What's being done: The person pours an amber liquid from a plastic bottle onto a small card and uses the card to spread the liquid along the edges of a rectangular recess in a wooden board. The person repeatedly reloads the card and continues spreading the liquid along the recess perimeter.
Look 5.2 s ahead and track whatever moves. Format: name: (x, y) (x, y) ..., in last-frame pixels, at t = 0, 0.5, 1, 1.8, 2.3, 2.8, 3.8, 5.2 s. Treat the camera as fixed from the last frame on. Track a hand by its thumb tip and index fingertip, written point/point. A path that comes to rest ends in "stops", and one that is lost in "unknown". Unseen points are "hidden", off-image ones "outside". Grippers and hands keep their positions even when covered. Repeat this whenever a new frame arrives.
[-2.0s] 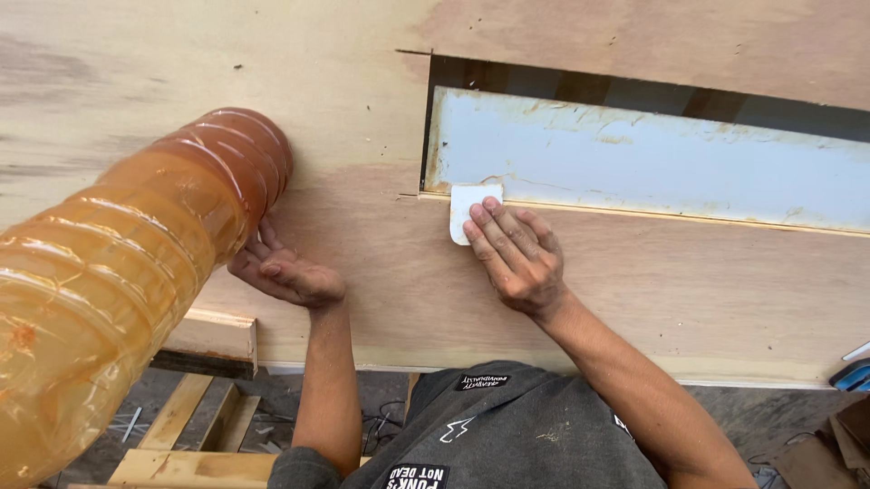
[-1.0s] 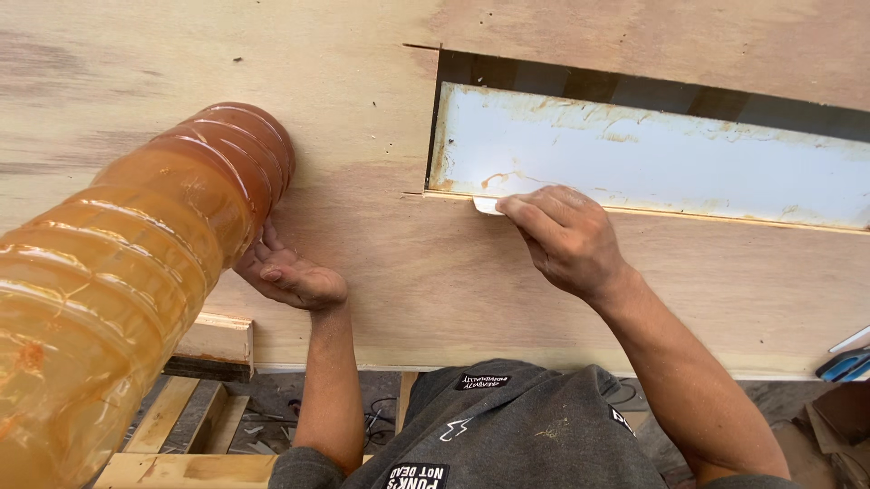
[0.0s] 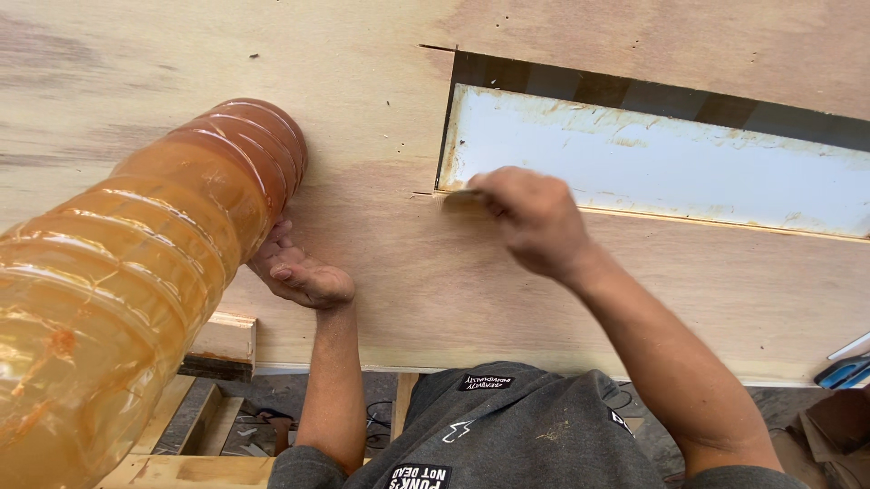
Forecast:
small white spreader card: (464, 200) (466, 200) (503, 194) (770, 205) (621, 202) (500, 206) (608, 220) (619, 211)
left hand: (270, 274)/(274, 235) (269, 273)/(280, 232) (268, 279)/(276, 240) (510, 198)/(507, 187) (489, 231)/(492, 172) (476, 260)/(473, 161) (581, 238)/(597, 145) (623, 219)/(615, 143)
right hand: (478, 192)/(468, 194) (485, 193)/(473, 194) (521, 172)/(511, 171) (798, 208)/(800, 194) (665, 200)/(658, 188) (516, 220)/(503, 212) (638, 219)/(604, 217) (647, 214)/(634, 212)

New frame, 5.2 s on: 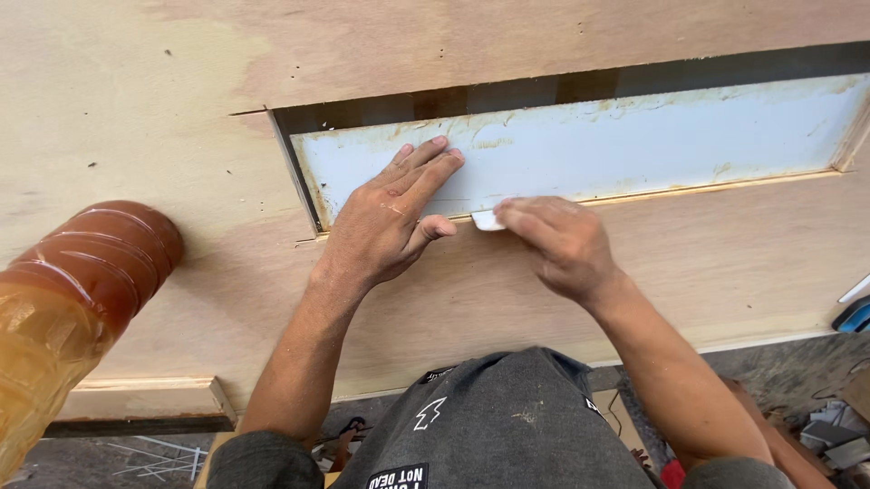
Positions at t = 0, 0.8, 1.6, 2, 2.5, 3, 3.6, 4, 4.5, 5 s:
plastic bottle of amber liquid: (61, 312) (61, 312) (61, 312) (61, 312) (61, 312) (231, 397) outside outside outside outside
small white spreader card: (492, 219) (583, 209) (766, 245) (579, 338) (659, 373) (526, 429) (563, 485) (561, 425) (586, 413) (597, 412)
left hand: (465, 240)/(463, 154) (469, 238)/(463, 151) (483, 265)/(481, 246) (495, 376)/(490, 355) (152, 409)/outside (269, 479)/outside outside outside outside outside/(477, 484)
right hand: (520, 216)/(509, 217) (619, 207)/(605, 207) (805, 254)/(829, 246) (601, 319)/(588, 317) (684, 378)/(669, 372) (546, 445)/(538, 420) (569, 487)/(566, 484) (581, 422)/(571, 418) (599, 406)/(592, 412) (612, 404)/(603, 409)

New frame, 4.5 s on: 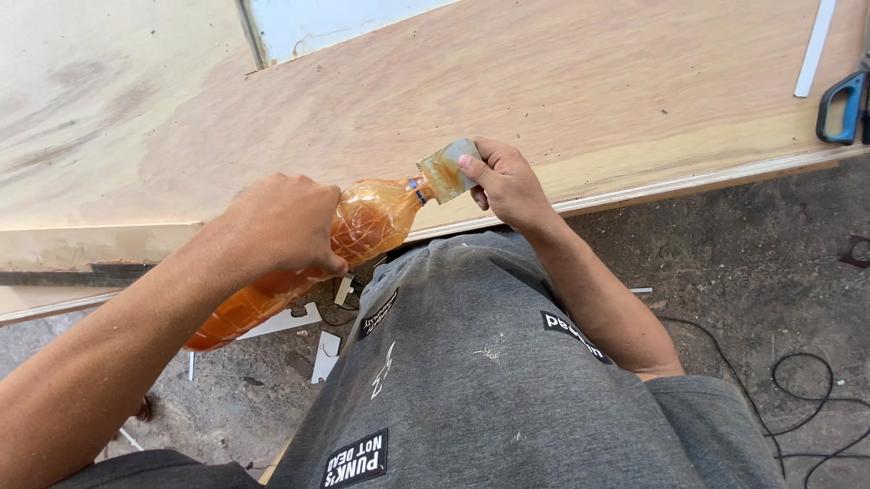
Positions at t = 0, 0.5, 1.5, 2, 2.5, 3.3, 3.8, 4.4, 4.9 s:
plastic bottle of amber liquid: (313, 258) (322, 250) (324, 259) (328, 261) (316, 245) (354, 223) (276, 159) (130, 115) (106, 108)
small white spreader card: (451, 168) (456, 159) (451, 161) (450, 163) (448, 168) (445, 163) (581, 148) (704, 15) outside
left hand: (349, 272)/(324, 216) (353, 258)/(331, 208) (360, 276)/(339, 214) (358, 280)/(340, 217) (350, 268)/(331, 194) (359, 252)/(350, 178) (290, 194)/(266, 191) (100, 69)/(61, 92) outside
right hand: (461, 159)/(458, 169) (468, 146)/(463, 157) (461, 149)/(454, 157) (459, 152)/(451, 159) (456, 157)/(448, 163) (451, 154)/(441, 156) (576, 140)/(569, 150) (725, 25)/(711, 12) outside

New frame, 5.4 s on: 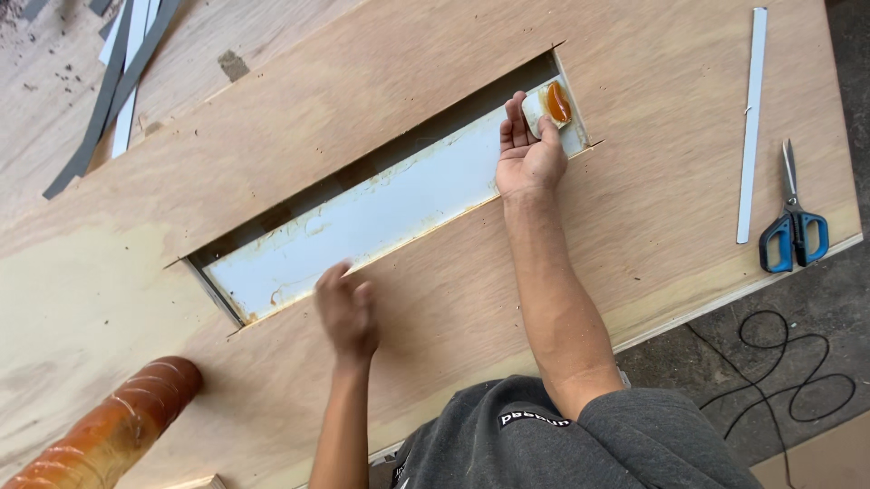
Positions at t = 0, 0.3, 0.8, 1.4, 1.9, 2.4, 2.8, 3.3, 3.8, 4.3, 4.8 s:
small white spreader card: (546, 107) (548, 100) (551, 98) (552, 109) (614, 93) (706, 251) (784, 196) (615, 53) (548, 126) (562, 144) (577, 138)
left hand: (346, 286)/(336, 269) (460, 222)/(446, 181) (459, 217)/(440, 172) (460, 213)/(442, 171) (457, 212)/(441, 175) (458, 221)/(438, 184) (457, 218)/(439, 188) (482, 181)/(445, 166) (469, 169)/(437, 164) stops
right hand: (541, 121)/(534, 106) (543, 113)/(535, 107) (548, 109)/(547, 98) (547, 118)/(541, 98) (607, 118)/(598, 95) (678, 260)/(697, 226) (779, 226)/(777, 213) (656, 31)/(635, 24) (527, 113)/(519, 137) (560, 107)/(542, 159) (554, 135)/(556, 159)

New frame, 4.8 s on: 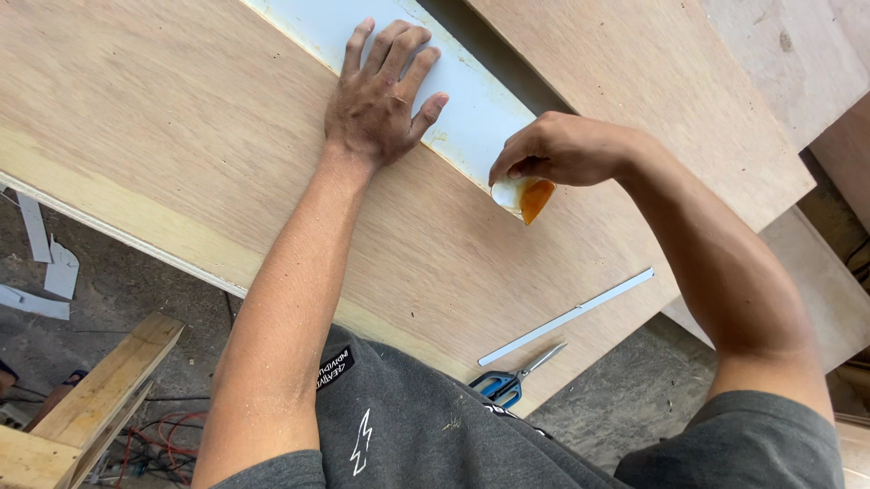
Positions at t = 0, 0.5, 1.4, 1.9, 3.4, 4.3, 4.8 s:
small white spreader card: (522, 196) (526, 170) (550, 170) (637, 364) outside (542, 439) (521, 445)
long white laminate panel: (364, 34) (364, 34) (364, 34) (364, 34) outside (354, 5) (341, 4)
left hand: (448, 93)/(434, 55) (448, 93)/(432, 57) (448, 91)/(436, 52) (446, 79)/(447, 31) outside outside (325, 52)/outside
right hand: (516, 173)/(495, 187) (528, 145)/(508, 154) (550, 145)/(537, 160) (627, 347)/(625, 353) outside (523, 437)/(526, 431) (502, 446)/(508, 437)

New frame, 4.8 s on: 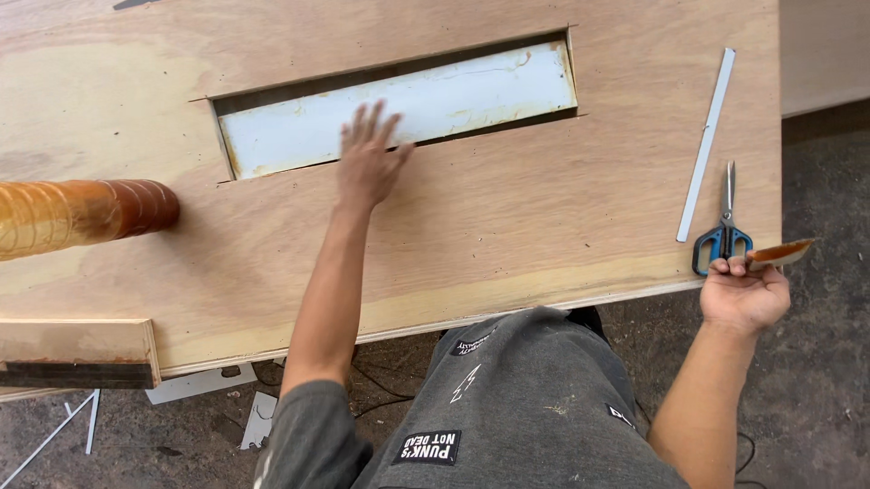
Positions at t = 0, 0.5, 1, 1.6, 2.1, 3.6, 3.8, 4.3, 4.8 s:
small white spreader card: (779, 254) (731, 243) (544, 93) (491, 77) (497, 74) (536, 54) (543, 39) (547, 52) (550, 49)
left hand: (406, 139)/(389, 116) (441, 130)/(441, 99) (446, 124)/(439, 89) (447, 119)/(434, 84) (446, 119)/(432, 94) stops
right hand: (765, 272)/(759, 259) (738, 253)/(737, 242) (545, 109)/(565, 86) (490, 91)/(507, 71) (498, 92)/(512, 70) (541, 61)/(550, 51) (546, 52)/(546, 51) (552, 63)/(561, 43) (560, 67)/(568, 47)

